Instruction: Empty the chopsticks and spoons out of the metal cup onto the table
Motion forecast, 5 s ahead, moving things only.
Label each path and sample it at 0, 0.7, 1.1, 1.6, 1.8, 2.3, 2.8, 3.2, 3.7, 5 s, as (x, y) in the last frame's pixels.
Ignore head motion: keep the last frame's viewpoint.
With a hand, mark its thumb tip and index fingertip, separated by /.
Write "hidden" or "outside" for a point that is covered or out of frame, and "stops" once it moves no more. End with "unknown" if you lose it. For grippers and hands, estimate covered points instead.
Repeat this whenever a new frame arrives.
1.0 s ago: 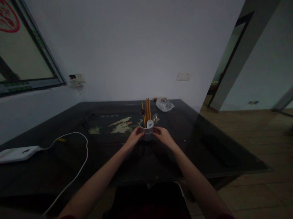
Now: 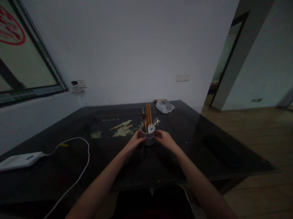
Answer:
long thin metal spoon: (144, 120) (144, 120) (144, 120) (145, 121) (145, 121) (144, 121) (143, 120) (120, 120) (110, 138) (112, 142)
white ceramic soup spoon: (151, 129) (151, 129) (151, 129) (151, 129) (151, 129) (151, 129) (151, 129) (151, 129) (150, 129) (127, 127)
left hand: (146, 138)/(145, 132) (139, 131)/(139, 127) (143, 123)/(143, 124) (146, 124)/(144, 124) (146, 124)/(144, 125) (145, 123)/(143, 124) (143, 119)/(141, 120) (120, 119)/(119, 119) (112, 133)/(113, 134) (115, 136)/(114, 136)
right hand: (155, 138)/(153, 133) (157, 137)/(154, 132) (156, 137)/(154, 132) (156, 137)/(154, 132) (156, 137)/(154, 132) (156, 138)/(154, 132) (156, 138)/(154, 132) (160, 134)/(158, 130) (151, 121)/(152, 121) (129, 117)/(132, 114)

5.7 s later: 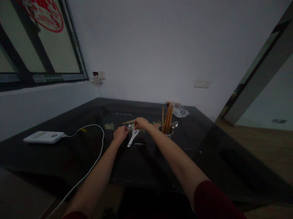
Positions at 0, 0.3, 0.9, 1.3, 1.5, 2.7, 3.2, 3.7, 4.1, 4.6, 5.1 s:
long thin metal spoon: (128, 128) (129, 128) (129, 126) hidden hidden hidden (143, 136) stops
white ceramic soup spoon: (133, 137) (133, 136) (145, 134) stops
metal spoon with oval bowl: (174, 126) (174, 126) (174, 126) (174, 126) (174, 126) (176, 124) (184, 123) (159, 109) (128, 125) (123, 130) (122, 132)
left hand: (128, 131)/(127, 131) (128, 131)/(127, 131) (130, 129)/(129, 129) (135, 130)/(134, 131) (135, 131)/(134, 131) (146, 128)/(147, 127) (180, 129)/(177, 127) (163, 115)/(161, 115) (130, 125)/(128, 128) (124, 131)/(124, 133) (122, 133)/(121, 134)
right hand: (135, 130)/(136, 128) (137, 131)/(137, 129) (140, 132)/(139, 131) (180, 125)/(177, 125) (174, 129)/(171, 127) (179, 125)/(178, 127) (190, 125)/(190, 128) (192, 126)/(189, 127) (181, 126)/(179, 128) (178, 126)/(176, 129) (178, 126)/(176, 129)

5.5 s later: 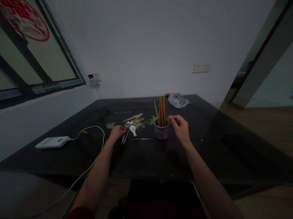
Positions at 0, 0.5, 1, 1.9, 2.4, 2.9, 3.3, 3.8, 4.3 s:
bunch of wooden chopsticks: (162, 113) (162, 113) (162, 113) (162, 111) (162, 112) (155, 89) (125, 113) (122, 127) (131, 129)
left hand: (126, 131)/(125, 131) (128, 131)/(127, 129) (126, 130)/(125, 129) (160, 115)/(160, 116) (163, 115)/(163, 117) (157, 103)/(157, 103) (130, 112)/(130, 117) (127, 118)/(128, 121) (131, 125)/(132, 126)
right hand: (171, 118)/(169, 121) (170, 118)/(169, 121) (170, 118)/(168, 121) (158, 113)/(157, 111) (156, 105)/(154, 110) (143, 79)/(139, 89) (122, 102)/(123, 105) (129, 115)/(129, 118) (135, 122)/(135, 123)

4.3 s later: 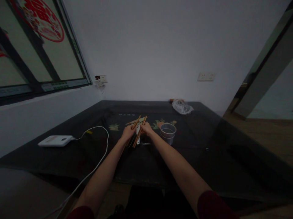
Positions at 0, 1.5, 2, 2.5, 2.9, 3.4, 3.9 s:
metal cup: (168, 134) (168, 134) (168, 134) (168, 134) (167, 134) (155, 129) (146, 124)
bunch of wooden chopsticks: (136, 132) (134, 134) (136, 138) (131, 134) stops
left hand: (136, 128)/(136, 130) (136, 123)/(136, 123) (142, 127)/(143, 125) (148, 134)/(150, 132) (143, 133)/(144, 130) (141, 135)/(142, 131) (140, 136)/(141, 131)
right hand: (140, 126)/(139, 126) (141, 132)/(145, 124) (142, 138)/(142, 133) (165, 146)/(162, 149) (172, 145)/(173, 135) (158, 137)/(160, 129) (148, 132)/(152, 124)

